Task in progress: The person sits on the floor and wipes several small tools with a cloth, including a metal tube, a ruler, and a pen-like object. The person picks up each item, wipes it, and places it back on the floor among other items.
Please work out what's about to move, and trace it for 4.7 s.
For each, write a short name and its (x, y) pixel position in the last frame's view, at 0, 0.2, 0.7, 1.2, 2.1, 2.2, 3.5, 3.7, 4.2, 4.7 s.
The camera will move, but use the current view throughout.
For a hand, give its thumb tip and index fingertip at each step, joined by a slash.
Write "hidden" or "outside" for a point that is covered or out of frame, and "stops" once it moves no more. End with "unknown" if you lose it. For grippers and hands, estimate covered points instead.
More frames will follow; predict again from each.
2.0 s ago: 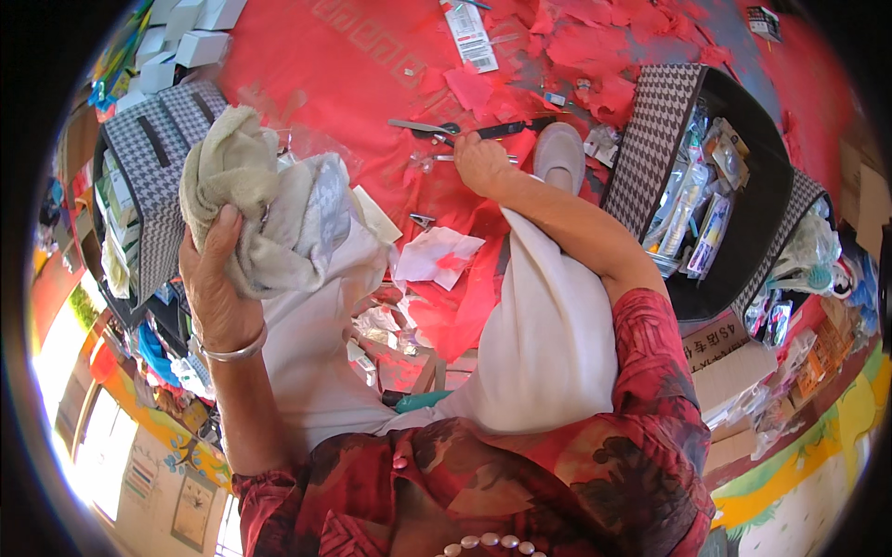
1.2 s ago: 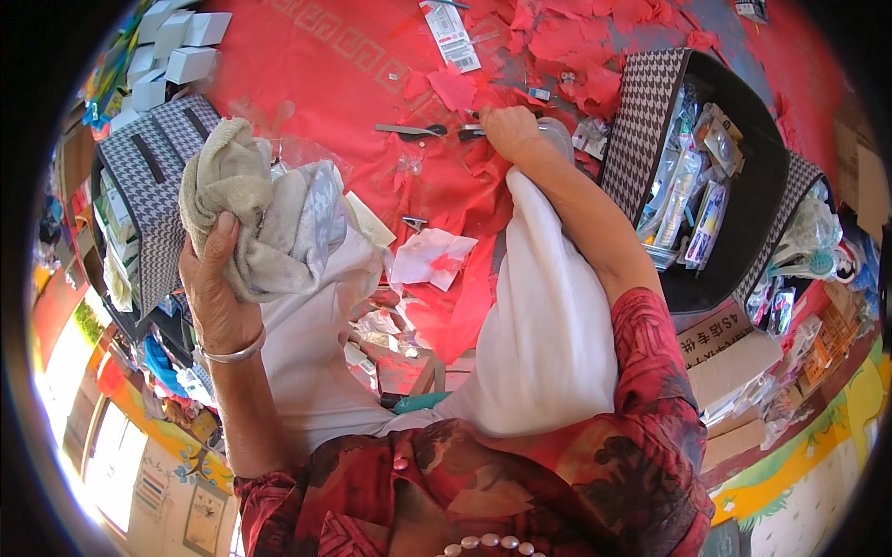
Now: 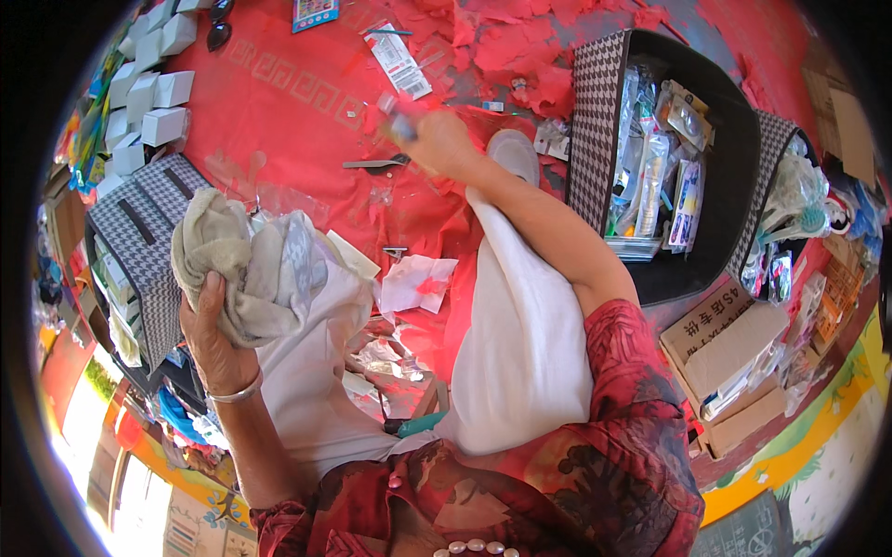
beige crumpled cloth: (248, 267) (249, 267) (258, 268) (317, 322) (369, 351) (371, 351) (365, 335) (389, 377) (265, 317) (140, 353)
gold and black ruler-like strip: (396, 123) (397, 105) (372, 110) (436, 145) (301, 241) (297, 242) (289, 236) (283, 245) hidden hidden
bunch of pens and thin metal tools: (404, 125) (463, 92) (461, 100) (399, 102) (343, 159) (342, 160) (343, 176) (356, 158) (331, 73) (236, 481)
left hand: (207, 275)/(208, 243) (211, 273)/(212, 241) (227, 274)/(227, 241) (208, 339)/(274, 281) (350, 302)/(373, 280) (351, 297)/(378, 281) (340, 288)/(354, 262) (382, 334)/(382, 266) (176, 276)/(229, 251) (112, 341)/(97, 332)
right hand: (413, 138)/(416, 137) (434, 80)/(438, 83) (430, 83)/(432, 88) (387, 127)/(402, 124) (293, 188)/(307, 186) (293, 189)/(306, 186) (313, 214)/(319, 205) (311, 185)/(330, 183) (283, 138)/(308, 147) (190, 433)/(141, 441)

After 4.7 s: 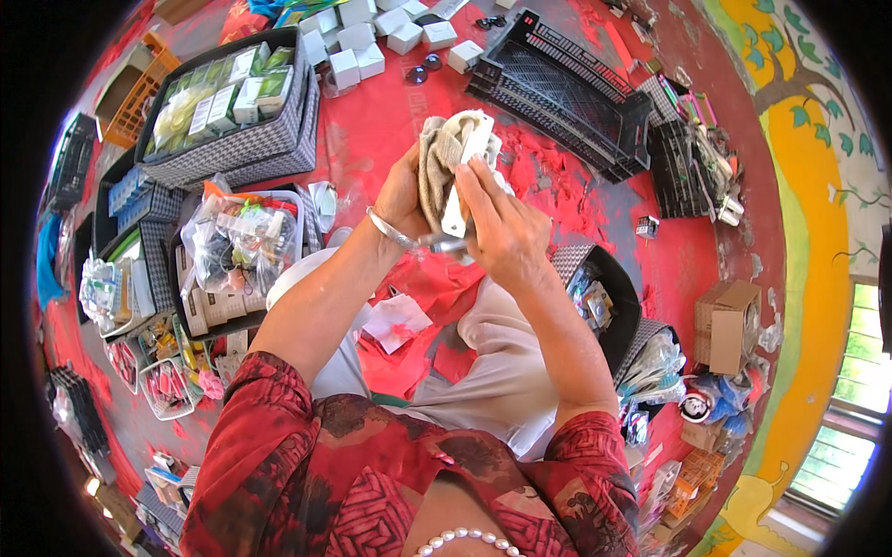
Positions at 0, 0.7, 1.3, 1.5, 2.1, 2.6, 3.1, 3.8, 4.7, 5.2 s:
beige crumpled cloth: (449, 160) (465, 158) (498, 180) (500, 183) (464, 217) (428, 170) (425, 203) (422, 209) (396, 164) (360, 167)
gold and black ruler-like strip: (467, 175) (456, 189) (490, 231) (496, 229) (598, 151) (609, 183) (618, 218) (532, 365) hidden hidden
bunch of pens and thin metal tools: (449, 244) (441, 263) (574, 189) (584, 188) (603, 233) (397, 206) (512, 327) (556, 373) (594, 234) (441, 210)
left hand: (427, 130)/(468, 132) (468, 166)/(481, 172) (504, 223)/(506, 203) (504, 226)/(505, 209) (473, 156)/(496, 173) (394, 127)/(423, 138) (425, 143)/(438, 154) (436, 164)/(438, 172) (385, 111)/(396, 113) (342, 119)/(351, 118)
right hand: (468, 205)/(467, 171) (466, 227)/(449, 190) (526, 188)/(534, 175) (533, 188)/(540, 181) (631, 192)/(624, 186) (408, 212)/(419, 211) (669, 232)/(662, 234) (556, 382)/(556, 382) (582, 217)/(567, 219) (437, 225)/(445, 229)

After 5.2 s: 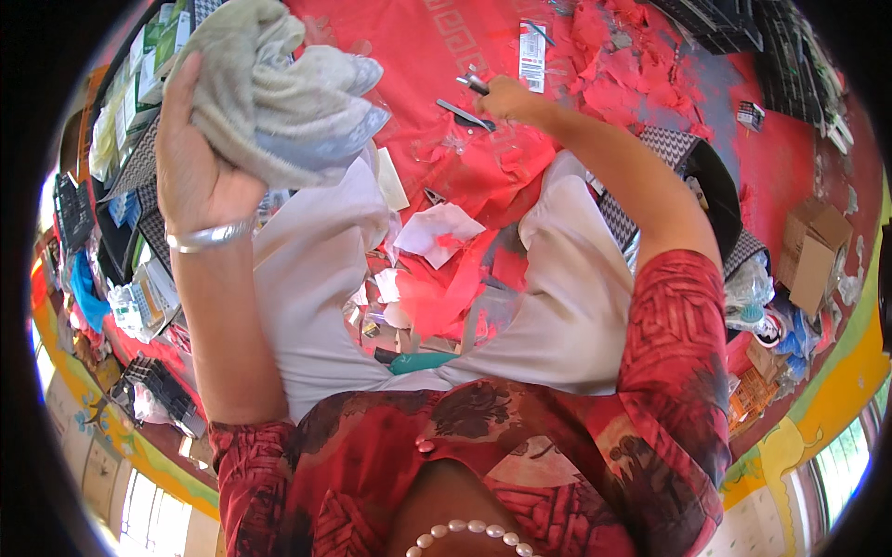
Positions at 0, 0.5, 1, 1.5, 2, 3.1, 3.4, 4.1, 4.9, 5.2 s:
beige crumpled cloth: (279, 97) (308, 100) (310, 96) (309, 96) (322, 101) (305, 110) (358, 89) (462, 48) hidden hidden
bunch of pens and thin metal tools: (477, 85) (488, 73) (536, 94) (427, 164) (424, 196) (456, 125) (629, 81) (700, 130) (242, 96) (265, 112)
grey metal nail file: (461, 113) (489, 95) (524, 75) hidden hidden (445, 153) (628, 84) hidden hidden hidden
small metal nail clipper: (433, 196) (433, 196) (433, 196) (433, 196) hidden hidden (580, 46) (681, 83) (229, 140) hidden
left hand: (202, 59)/(234, 38) (235, 50)/(280, 35) (242, 42)/(274, 37) (242, 42)/(276, 36) (247, 56)/(292, 44) (228, 69)/(271, 52) (298, 37)/(353, 25) (425, 9)/(470, 3) (620, 235)/(631, 234) (639, 229)/(656, 231)
right hand: (474, 106)/(487, 108) (479, 89)/(488, 96) (517, 80)/(517, 87) (431, 183)/(443, 175) (433, 205)/(443, 204) (449, 149)/(453, 147) (597, 53)/(597, 47) (702, 94)/(712, 100) (237, 128)/(237, 122) (276, 134)/(273, 127)

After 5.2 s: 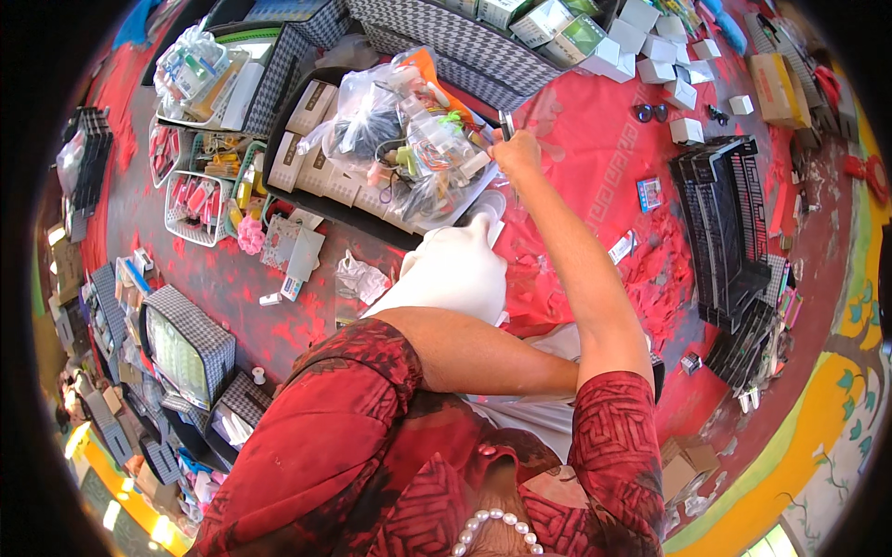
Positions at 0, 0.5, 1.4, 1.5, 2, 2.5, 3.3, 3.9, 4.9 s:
beige crumpled cloth: hidden (621, 331) (673, 373) (683, 385) (707, 404) (611, 418) (595, 388) hidden (648, 391)
bunch of pens and thin metal tools: (506, 128) (671, 220) (701, 370) (702, 381) (702, 423) (617, 436) (608, 401) (640, 275) (643, 283)
left hand: (635, 389)/(636, 395) (632, 326)/(635, 334) (700, 319)/(701, 327) (702, 332)/(697, 342) (676, 243)/(674, 245) (660, 258)/(657, 257) (652, 285)/(647, 283) (658, 253)/(645, 260) (636, 282)/(630, 270)
right hand: (493, 149)/(495, 142) (685, 162)/(669, 199) (677, 323)/(673, 323) (699, 337)/(695, 336) (711, 398)/(698, 411) (605, 426)/(606, 427) (598, 397)/(602, 395) (648, 251)/(641, 256) (649, 270)/(646, 255)

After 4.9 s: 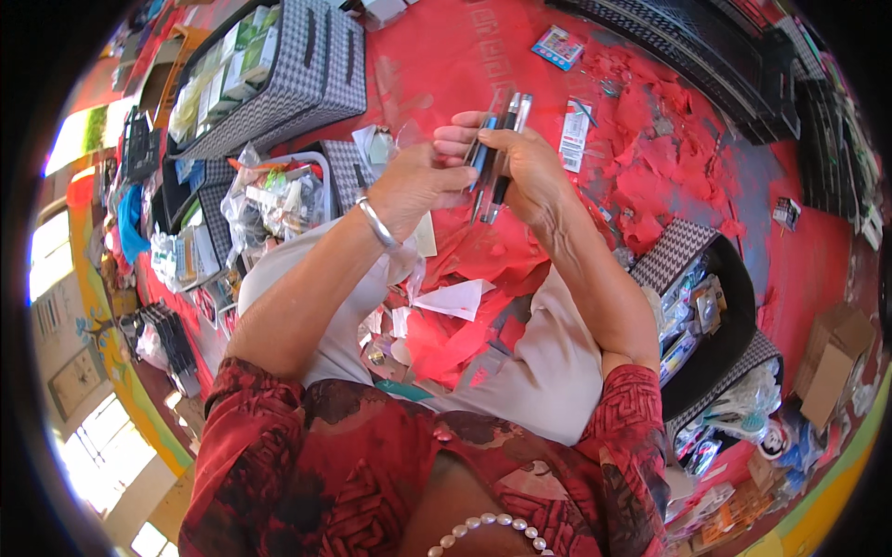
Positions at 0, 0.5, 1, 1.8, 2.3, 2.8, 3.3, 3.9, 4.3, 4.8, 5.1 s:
bunch of pens and thin metal tools: (502, 153) (564, 143) (605, 178) (257, 285) (206, 280) (323, 250) (492, 270) (462, 243) (450, 277) (454, 233) (467, 223)
grey metal nail file: (488, 132) (521, 135) (471, 166) (231, 287) (202, 273) hidden hidden hidden hidden hidden hidden
left hand: (474, 163)/(480, 153) (487, 166)/(504, 177) (429, 194)/(451, 190) (212, 283)/(224, 286) (191, 279)/(212, 257) (262, 283)/(268, 279) (281, 321)/(285, 315) (241, 289)/(250, 287) (202, 279)/(211, 264) (390, 175)/(447, 207) (411, 174)/(476, 210)
right hand: (485, 132)/(464, 121) (551, 114)/(538, 109) (533, 111)/(545, 113) (243, 276)/(248, 271) (209, 289)/(214, 274) (284, 219)/(296, 204) (442, 210)/(450, 207) (414, 193)/(432, 187) (402, 160)/(406, 194) (446, 152)/(425, 178) (446, 161)/(433, 166)

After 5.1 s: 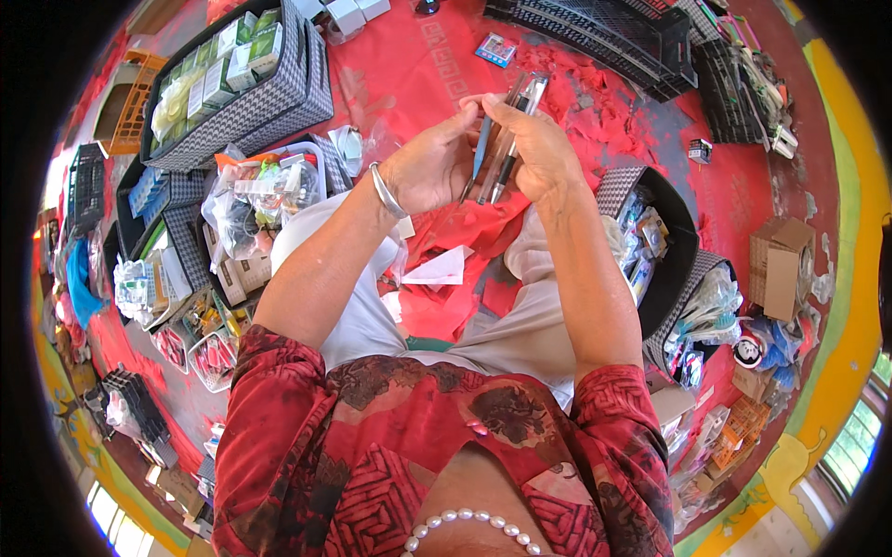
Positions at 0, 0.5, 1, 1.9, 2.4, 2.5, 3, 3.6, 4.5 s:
bunch of pens and thin metal tools: (505, 136) (494, 153) (456, 137) (394, 116) (380, 108) (385, 112) (409, 128) (408, 126) (432, 123)
small black curved tool: (474, 169) (474, 169) (474, 169) (474, 169) (471, 168) (465, 170) (495, 134) (478, 102) (476, 120)
left hand: (472, 103)/(508, 129) (495, 163)/(513, 168) (472, 115)/(472, 139) (400, 68)/(406, 87) (380, 89)/(394, 95) (381, 94)/(399, 102) (412, 113)/(422, 124) (421, 111)/(427, 128) (451, 120)/(441, 129)
right hand: (490, 97)/(475, 105) (464, 112)/(480, 136) (491, 43)/(471, 53) (568, 11)/(555, 24) (478, 162)/(481, 161) (472, 171)/(475, 166) (493, 139)/(492, 139) (481, 113)/(481, 109) (646, 166)/(635, 168)

